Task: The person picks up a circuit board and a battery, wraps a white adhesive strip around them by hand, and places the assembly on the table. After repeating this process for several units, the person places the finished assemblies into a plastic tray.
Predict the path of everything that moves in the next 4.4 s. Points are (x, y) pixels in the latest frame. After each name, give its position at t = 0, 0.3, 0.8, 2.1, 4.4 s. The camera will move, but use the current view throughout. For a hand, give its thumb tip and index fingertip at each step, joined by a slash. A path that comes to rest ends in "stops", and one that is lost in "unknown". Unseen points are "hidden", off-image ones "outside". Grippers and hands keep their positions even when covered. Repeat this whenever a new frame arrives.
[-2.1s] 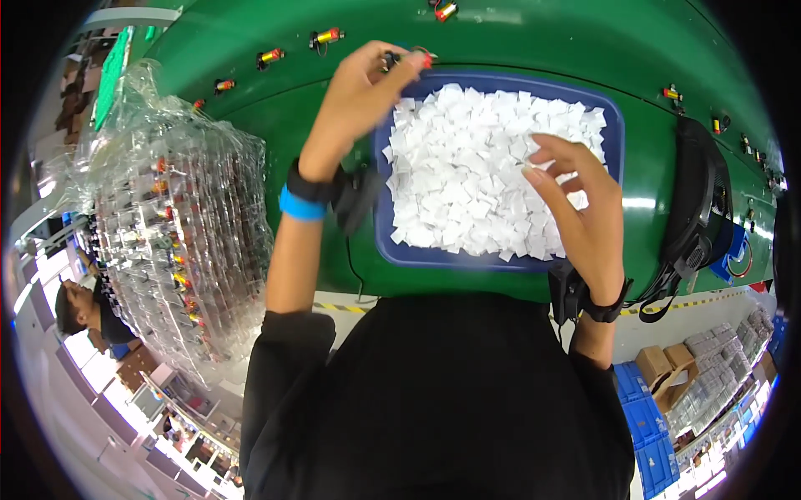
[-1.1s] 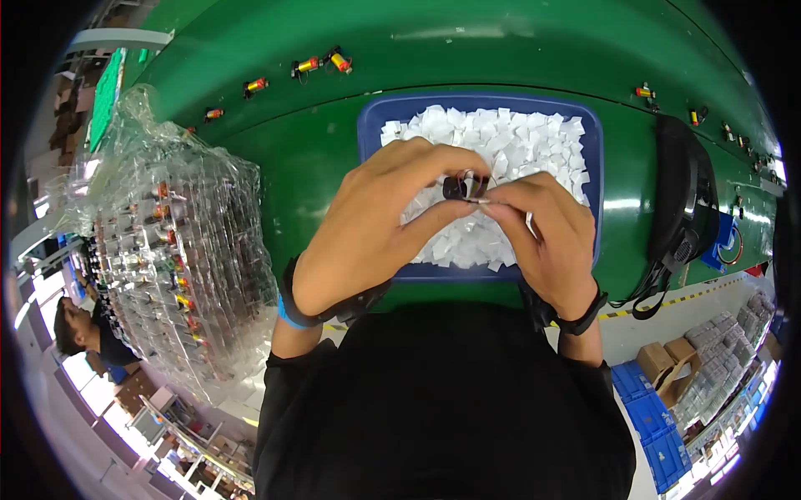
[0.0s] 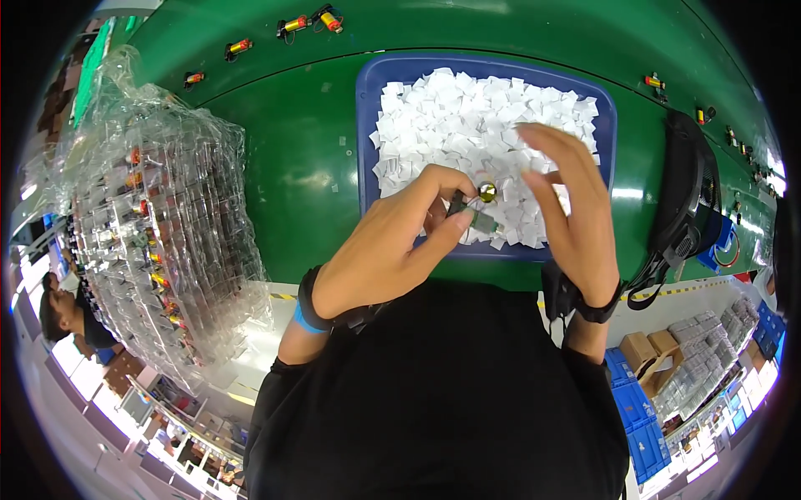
yellow-red battery with circuit board: (481, 203) (479, 216) (469, 222) (473, 238) (496, 227)
left hand: (460, 221)/(461, 195) (458, 218)/(460, 194) (461, 251)/(463, 208) (471, 234)/(493, 212) (476, 237)/(488, 197)
right hand: (531, 171)/(530, 148) (496, 227)/(485, 196) (504, 239)/(499, 210) (489, 266)/(493, 250) (496, 231)/(515, 250)

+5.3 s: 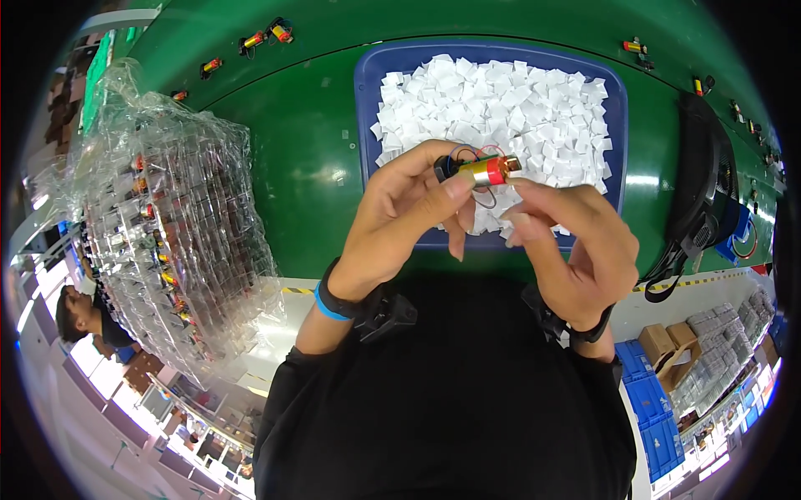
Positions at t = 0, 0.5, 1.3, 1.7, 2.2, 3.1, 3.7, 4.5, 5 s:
yellow-red battery with circuit board: (482, 170) (471, 153) (488, 167) (490, 178) (339, 13) (279, 53) stops
clear plastic tray: (138, 240) (138, 240) (138, 240) (138, 240) (138, 240) (138, 240) (140, 309) (130, 345) (109, 374)
left hand: (464, 179)/(481, 159) (453, 156)/(469, 142) (469, 190)/(477, 175) (471, 182)/(479, 194) (347, 6)/(349, 19) (130, 353)/(140, 340) (119, 309)/(138, 310) (121, 332)/(129, 331) (90, 345)/(98, 347)
right hand: (509, 215)/(517, 171) (495, 217)/(492, 145) (502, 195)/(509, 180) (497, 201)/(501, 191) (509, 192)/(506, 177) (123, 147)/(138, 104) (92, 178)/(112, 144) (107, 208)/(118, 172) (113, 221)/(124, 188)

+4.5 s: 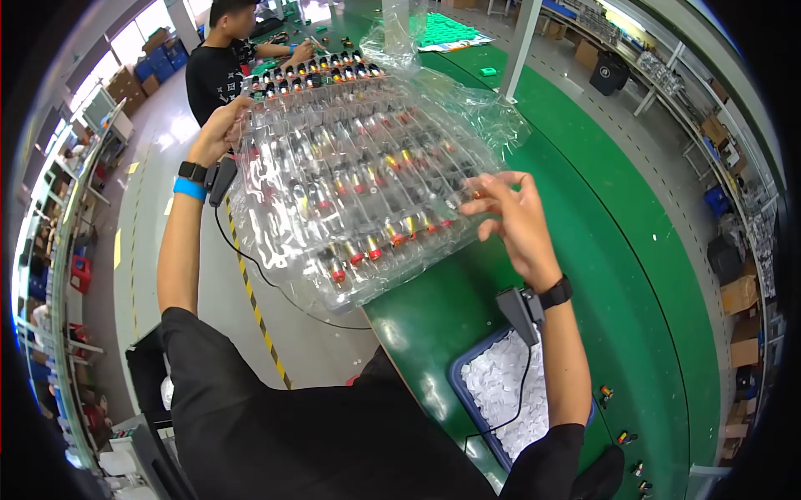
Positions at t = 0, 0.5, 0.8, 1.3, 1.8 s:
clear plastic tray: (350, 169) (338, 151) (327, 133) (347, 198) (380, 213)
left hand: (247, 98)/(249, 110) (245, 50)/(242, 62) (237, 49)/(235, 63) (224, 132)/(233, 128) (221, 139)/(228, 163)
right hand: (485, 176)/(495, 179) (473, 178)/(482, 182) (456, 170)/(467, 172) (501, 191)/(507, 191) (529, 205)/(542, 188)

